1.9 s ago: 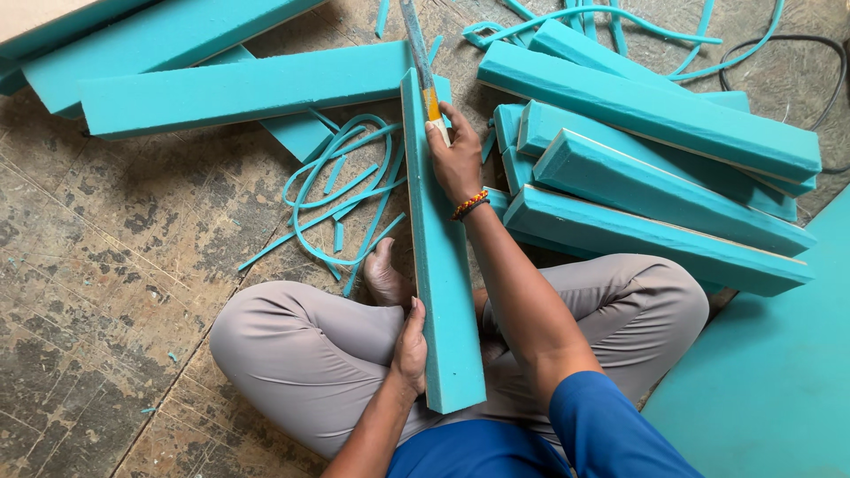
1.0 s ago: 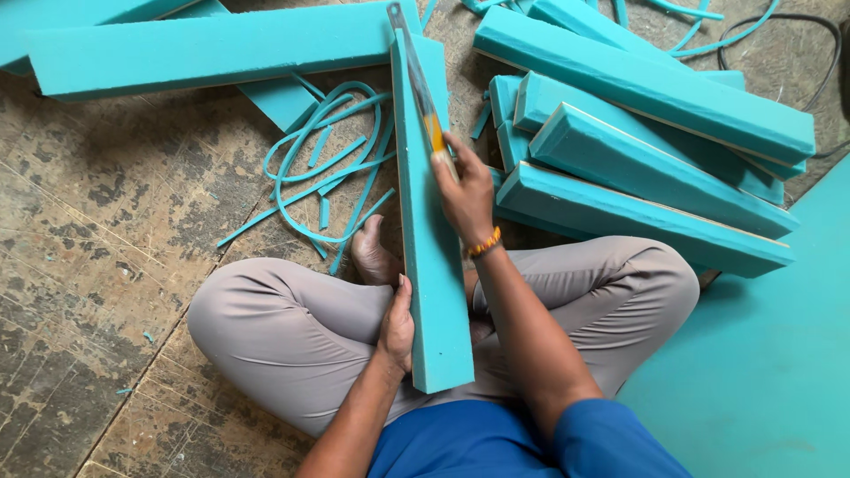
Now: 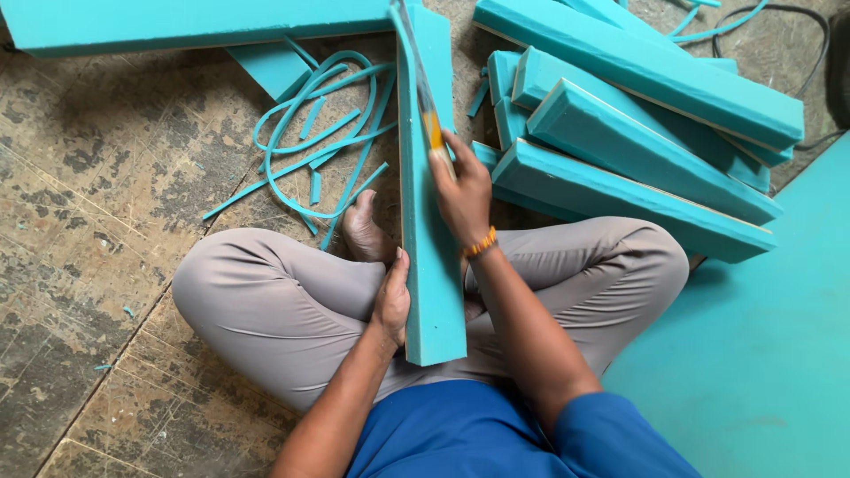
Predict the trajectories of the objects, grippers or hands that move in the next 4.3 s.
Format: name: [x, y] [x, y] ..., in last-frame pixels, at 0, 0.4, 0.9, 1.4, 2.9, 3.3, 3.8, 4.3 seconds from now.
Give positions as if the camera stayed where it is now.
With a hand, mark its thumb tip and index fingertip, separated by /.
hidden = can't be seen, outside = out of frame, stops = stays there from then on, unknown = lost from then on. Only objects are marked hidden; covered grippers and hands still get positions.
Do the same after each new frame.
long blade knife with yellow taped handle: [425, 96] [440, 132] [388, 64] [371, 43] [378, 150] [380, 120] [383, 123] [384, 146]
long turquoise foam block: [430, 193] [437, 189] [404, 133] [391, 125] [386, 121] [380, 86] [379, 82] [381, 79]
left hand: [400, 250]/[440, 258] [405, 251]/[441, 248] [371, 198]/[414, 188] [370, 223]/[415, 221] [368, 213]/[407, 202] [355, 172]/[398, 161] [363, 190]/[401, 176] [363, 191]/[401, 177]
right hand: [433, 156]/[445, 130] [447, 204]/[460, 173] [405, 127]/[414, 97] [392, 113]/[403, 83] [402, 221]/[409, 188] [405, 195]/[416, 161] [405, 192]/[414, 159] [406, 218]/[417, 184]

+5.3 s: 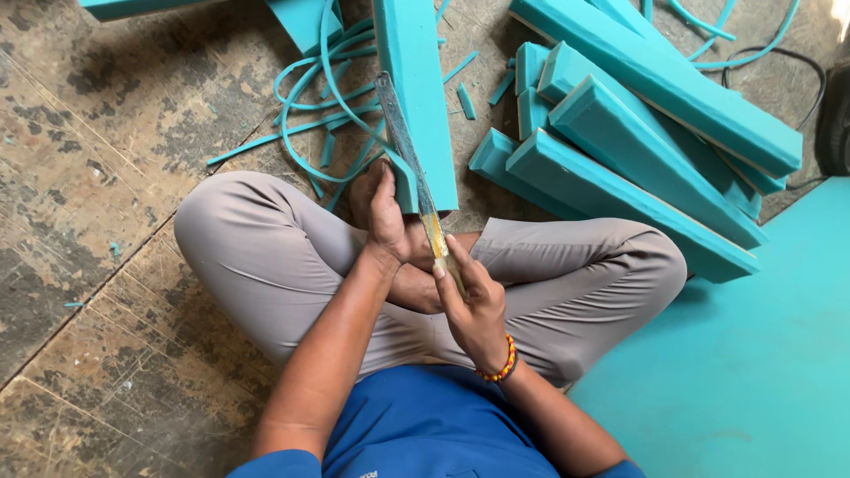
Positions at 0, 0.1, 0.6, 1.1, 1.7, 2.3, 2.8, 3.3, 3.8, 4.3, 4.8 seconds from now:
long blade knife with yellow taped handle: [422, 190] [419, 173] [417, 226] [557, 110] [297, 100] [103, 32] [182, 103] [180, 122] outside [533, 1] [484, 83]
long turquoise foam block: [413, 69] [413, 66] [418, 65] [383, 22] outside outside outside outside outside outside [397, 75]
left hand: [385, 166]/[415, 161] [385, 165]/[419, 161] [354, 165]/[420, 152] [244, 197]/[311, 130] [40, 50]/outside [39, 54]/outside [30, 59]/outside [1, 69]/outside [162, 61]/outside outside outside
right hand: [439, 265]/[450, 230] [438, 249]/[448, 214] [438, 301]/[448, 266] [545, 180]/[553, 152] [357, 208]/[359, 154] [217, 137]/[195, 77] [271, 192]/[250, 139] [281, 202]/[246, 154] [471, 82]/[501, 39] [510, 105]/[540, 71] [496, 139]/[495, 138]

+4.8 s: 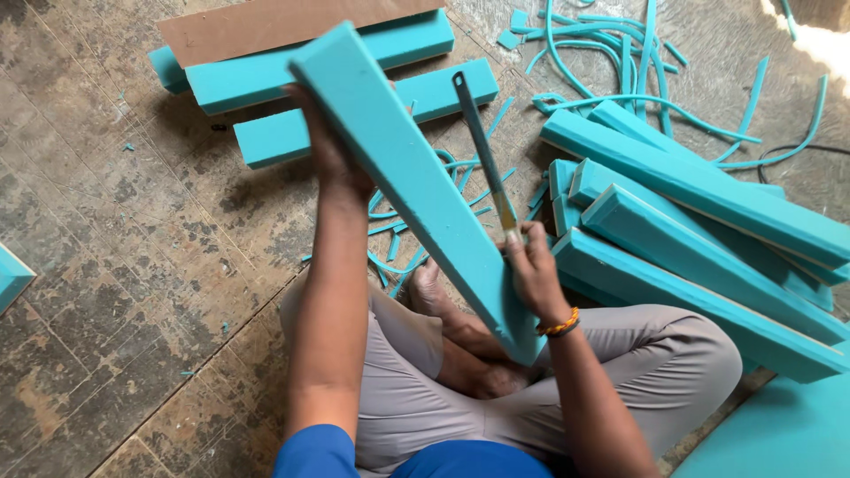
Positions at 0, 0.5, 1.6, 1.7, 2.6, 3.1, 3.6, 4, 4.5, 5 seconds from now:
long blade knife with yellow taped handle: [498, 190] [514, 195] [472, 94] [470, 89] [465, 97] [464, 106] [462, 119] [469, 160] [472, 133] [479, 120]
long turquoise foam block: [422, 193] [473, 211] [474, 217] [474, 217] [469, 214] [467, 212] [465, 207] [468, 198] [466, 177] [481, 176]
left hand: [283, 94]/[360, 73] [452, 189]/[467, 193] [449, 204]/[469, 208] [448, 204]/[470, 210] [442, 205]/[462, 209] [441, 203]/[461, 204] [440, 200]/[461, 204] [436, 192]/[467, 193] [428, 213]/[465, 215] [451, 243]/[466, 248]
right hand: [511, 234]/[511, 232] [508, 238]/[510, 239] [476, 137]/[485, 119] [474, 132]/[483, 114] [472, 136]/[480, 117] [472, 148]/[480, 128] [470, 161]/[477, 142] [476, 209]/[486, 186] [478, 179]/[486, 160] [483, 163]/[493, 143]

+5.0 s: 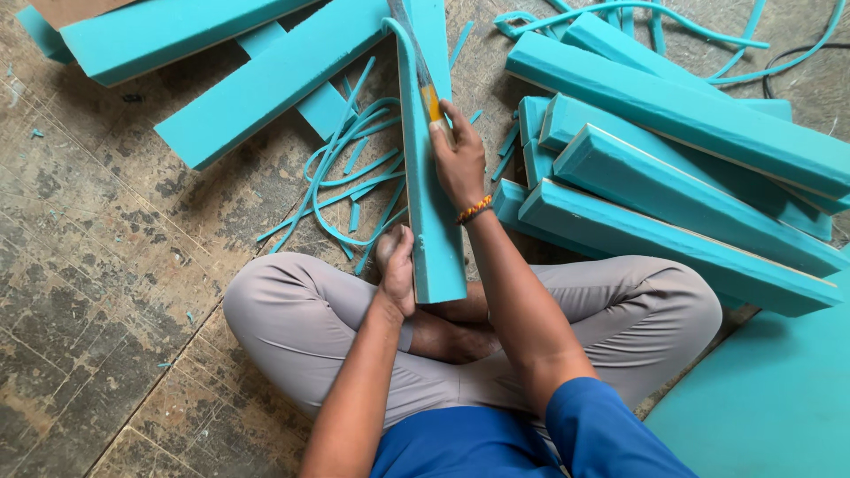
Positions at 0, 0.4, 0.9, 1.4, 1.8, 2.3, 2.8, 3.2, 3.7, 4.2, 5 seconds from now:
long blade knife with yellow taped handle: [422, 73] [419, 112] [415, 124] [404, 130] [390, 93] [403, 146] [398, 160] [403, 191] [403, 209] [409, 272] [536, 120]
long turquoise foam block: [430, 143] [423, 140] [421, 149] [411, 130] [395, 87] [401, 98] [398, 101] [399, 99] [396, 104] [394, 100] [416, 87]
left hand: [405, 223]/[423, 226] [401, 223]/[417, 225] [400, 224]/[415, 225] [388, 208]/[419, 202] [376, 190]/[412, 179] [382, 189]/[415, 179] [382, 191]/[413, 180] [384, 189]/[412, 181] [383, 185]/[410, 179] [342, 199]/[413, 176] [306, 190]/[344, 153]
right hand: [433, 126]/[444, 99] [432, 169]/[443, 141] [431, 180]/[440, 153] [425, 202]/[434, 171] [409, 156]/[418, 128] [419, 203]/[426, 172] [417, 218]/[423, 191] [423, 252]/[428, 221] [426, 277]/[430, 245] [436, 338]/[439, 303] [532, 206]/[551, 170]

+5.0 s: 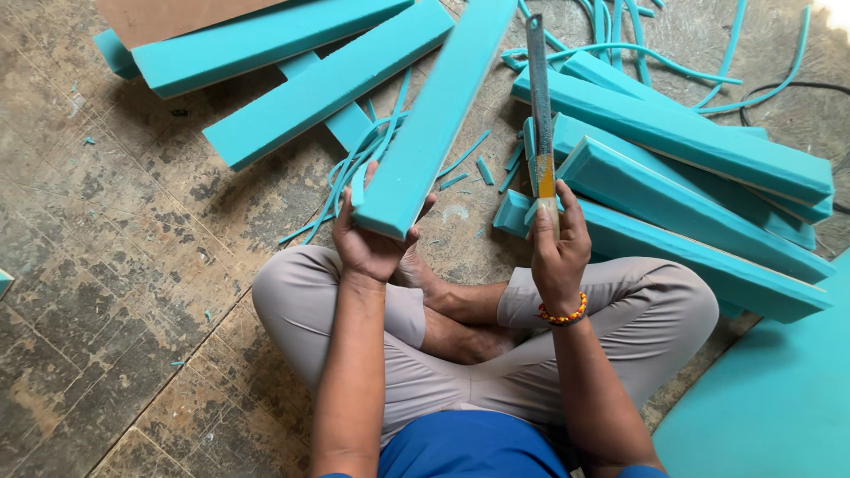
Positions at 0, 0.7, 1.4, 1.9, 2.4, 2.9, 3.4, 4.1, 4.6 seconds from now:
long blade knife with yellow taped handle: [543, 137] [373, 183] [265, 177] [255, 168] [276, 189] [298, 176] [485, 181] [452, 196] [460, 180]
long turquoise foam block: [441, 106] [399, 104] [404, 119] [404, 122] [399, 127] [393, 127] [337, 122] [702, 153] [689, 162]
left hand: [340, 192]/[375, 161] [255, 156]/[287, 146] [223, 167]/[274, 152] [224, 171]/[265, 153] [230, 171]/[277, 151] [194, 185]/[262, 158] [233, 181]/[216, 158] [606, 90]/[578, 82] [271, 121]/[224, 104]
right hand: [541, 211]/[557, 181] [415, 258]/[417, 221] [311, 246]/[309, 210] [305, 239]/[302, 200] [327, 255]/[317, 220] [350, 253]/[342, 218] [482, 229]/[494, 198] [462, 256]/[466, 241] [467, 231]/[479, 207]

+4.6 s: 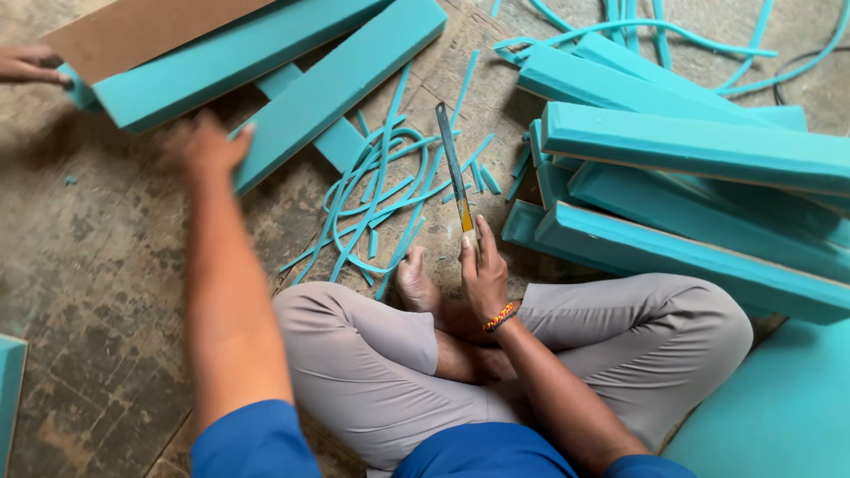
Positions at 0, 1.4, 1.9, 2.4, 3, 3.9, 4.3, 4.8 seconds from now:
long blade knife with yellow taped handle: [458, 186] [462, 163] [410, 96] [392, 82] [392, 85] [395, 114] [394, 126] [394, 142]
long turquoise foam block: [332, 88] [438, 186] [433, 212] [430, 212] [430, 209] [432, 215] [431, 213] [431, 208]
left hand: [256, 127]/[204, 110] [414, 259]/[444, 257] [415, 295]/[455, 297] [413, 292]/[454, 293] [410, 292]/[451, 292] [413, 296]/[452, 296] [413, 295]/[448, 290] [413, 292]/[449, 288]
right hand: [467, 240]/[480, 213] [460, 222]/[462, 212] [416, 149]/[427, 122] [403, 125]/[411, 101] [404, 125]/[412, 102] [411, 156]/[418, 134] [407, 169]/[413, 147] [411, 186]/[416, 164]

